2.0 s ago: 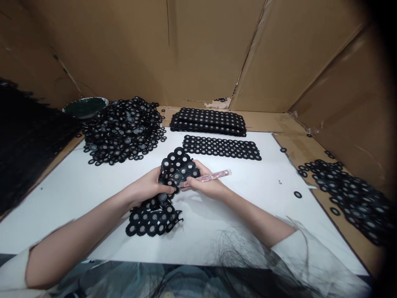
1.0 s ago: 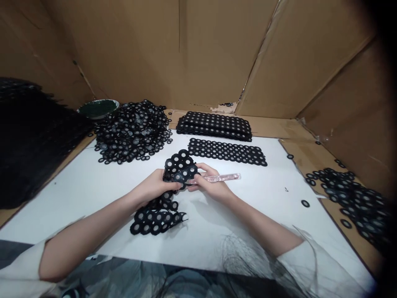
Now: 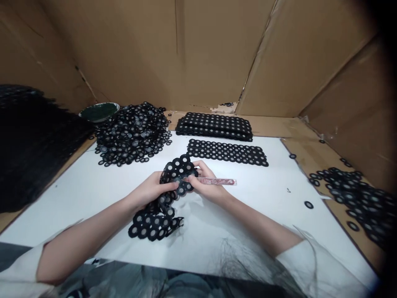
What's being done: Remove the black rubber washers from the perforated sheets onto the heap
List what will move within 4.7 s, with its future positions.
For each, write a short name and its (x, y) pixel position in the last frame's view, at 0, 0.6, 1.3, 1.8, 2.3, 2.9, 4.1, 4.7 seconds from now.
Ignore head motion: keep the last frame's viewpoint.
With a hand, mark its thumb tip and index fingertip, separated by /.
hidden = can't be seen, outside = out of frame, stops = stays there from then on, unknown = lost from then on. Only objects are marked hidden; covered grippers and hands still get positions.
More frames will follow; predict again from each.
black perforated rubber washer sheet: (165, 200) (168, 204) (169, 207) (169, 209) (169, 208) (168, 214) (168, 210) (169, 214)
pink craft knife: (213, 181) (216, 177) (223, 175) (216, 189) (221, 182) (209, 202) (215, 184) (210, 200)
left hand: (181, 184)/(182, 186) (183, 183)/(185, 180) (183, 181)/(183, 188) (181, 181)/(182, 184) (179, 183)/(177, 187) (180, 182)/(183, 185) (182, 184)/(177, 179) (181, 185)/(178, 172)
right hand: (188, 177)/(188, 171) (194, 175)/(195, 170) (195, 171)/(202, 171) (190, 177)/(196, 180) (195, 173)/(201, 178) (187, 181)/(194, 185) (189, 180)/(198, 185) (186, 181)/(193, 187)

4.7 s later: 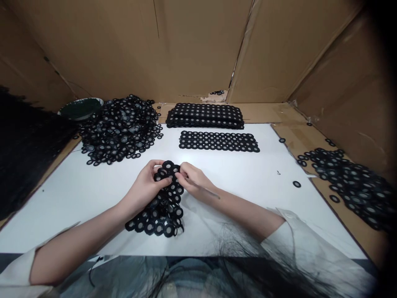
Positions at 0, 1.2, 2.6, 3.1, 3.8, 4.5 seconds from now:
pink craft knife: (203, 189) (200, 181) (203, 176) (205, 169) (200, 178) (201, 184)
left hand: (173, 177)/(170, 165) (176, 181)/(173, 168) (177, 182)/(173, 171) (168, 169)/(167, 178) (171, 173)/(171, 180) (174, 175)/(173, 175)
right hand: (178, 173)/(186, 178) (181, 172)/(188, 176) (183, 172)/(189, 177) (177, 164)/(185, 171) (178, 167)/(184, 172) (179, 171)/(185, 177)

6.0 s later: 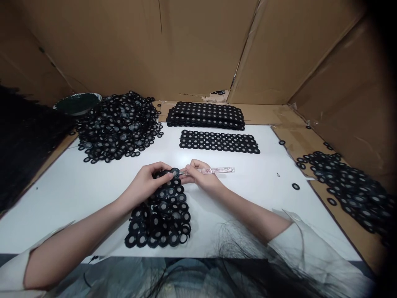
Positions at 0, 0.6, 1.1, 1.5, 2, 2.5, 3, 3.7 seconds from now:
pink craft knife: (212, 171) (205, 180) (209, 168) (201, 166) stops
left hand: (175, 174)/(174, 173) (175, 178)/(176, 180) (167, 174)/(168, 167) (169, 175)/(170, 167) (144, 159)/(150, 160) (171, 175)/(175, 175) (157, 166)/(156, 171) (151, 162)/(153, 163)
right hand: (185, 166)/(191, 173) (182, 167)/(186, 172) (214, 158)/(204, 152) (176, 179)/(171, 176) (171, 175)/(170, 179) (175, 171)/(173, 174) (175, 171)/(180, 177) (179, 170)/(173, 174)

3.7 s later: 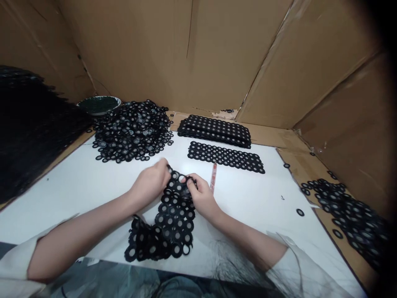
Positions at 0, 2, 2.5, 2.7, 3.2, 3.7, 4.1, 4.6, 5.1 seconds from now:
black perforated rubber washer sheet: (170, 222) (171, 224) (168, 216) (165, 216) (143, 192) (137, 188) (137, 187) (140, 191) (139, 190)
handful of black rubber washers: (168, 167) (115, 121) hidden hidden hidden hidden hidden hidden hidden
left hand: (163, 168)/(164, 169) (120, 126)/(120, 121) (144, 201)/(149, 184) (149, 222)/(153, 212) (122, 172)/(123, 168) (188, 192)/(181, 193) (177, 176)/(173, 187) (185, 185)/(181, 191) (176, 180)/(174, 184)
right hand: (188, 180)/(182, 183) (194, 183)/(192, 179) (199, 171)/(202, 171) (202, 169)/(205, 170) (187, 181)/(193, 183) (190, 186)/(188, 186) (191, 190)/(190, 188) (193, 195)/(188, 192) (187, 189)/(192, 193)

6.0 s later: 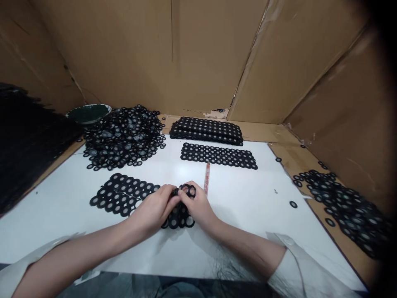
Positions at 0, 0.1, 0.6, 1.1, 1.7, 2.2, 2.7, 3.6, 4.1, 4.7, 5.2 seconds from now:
black perforated rubber washer sheet: (138, 197) (137, 197) (134, 193) (154, 204) (149, 204) (145, 196) (142, 195) (143, 194) (143, 191) (147, 188) (145, 192)
handful of black rubber washers: hidden hidden (170, 182) (160, 184) (129, 140) hidden hidden hidden hidden hidden hidden
left hand: (179, 198)/(180, 197) (180, 197)/(179, 198) (168, 184)/(173, 182) (159, 187)/(159, 188) (133, 141)/(128, 134) (187, 211)/(181, 218) (180, 209)/(177, 214) (180, 204)/(174, 209) (175, 200)/(168, 208) (164, 187)/(160, 195) (176, 205)/(172, 207)
right hand: (180, 191)/(181, 193) (181, 191)/(183, 193) (184, 187)/(185, 188) (187, 209)/(191, 200) (191, 218)/(191, 216) (185, 209)/(189, 209) (186, 200)/(190, 201) (183, 206)/(191, 205) (182, 198)/(190, 199) (184, 198)/(188, 198) (183, 201)/(188, 198)

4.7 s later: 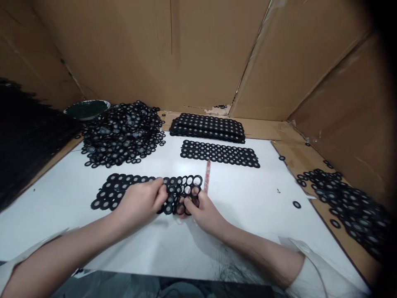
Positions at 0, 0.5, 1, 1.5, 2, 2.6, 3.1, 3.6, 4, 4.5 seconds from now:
black perforated rubber washer sheet: (145, 186) (143, 190) (141, 190) (140, 190) (141, 190) (156, 201) (155, 206) (142, 196) (153, 207) (147, 204)
handful of black rubber washers: hidden hidden hidden hidden hidden (160, 176) (166, 183) (169, 185) (171, 187) (132, 143)
left hand: (163, 185)/(159, 194) (175, 204)/(171, 205) (173, 198)/(167, 202) (172, 196)/(168, 200) (173, 195)/(167, 199) (157, 175)/(157, 185) (166, 184)/(162, 187) (174, 193)/(176, 193) (171, 187)/(174, 191) (127, 143)/(132, 154)
right hand: (183, 196)/(187, 197) (182, 200)/(187, 197) (183, 204)/(185, 200) (179, 195)/(183, 199) (179, 198)/(181, 201) (180, 201)/(184, 199) (180, 198)/(180, 202) (179, 200)/(177, 205) (180, 198)/(179, 204) (179, 203)/(177, 200)

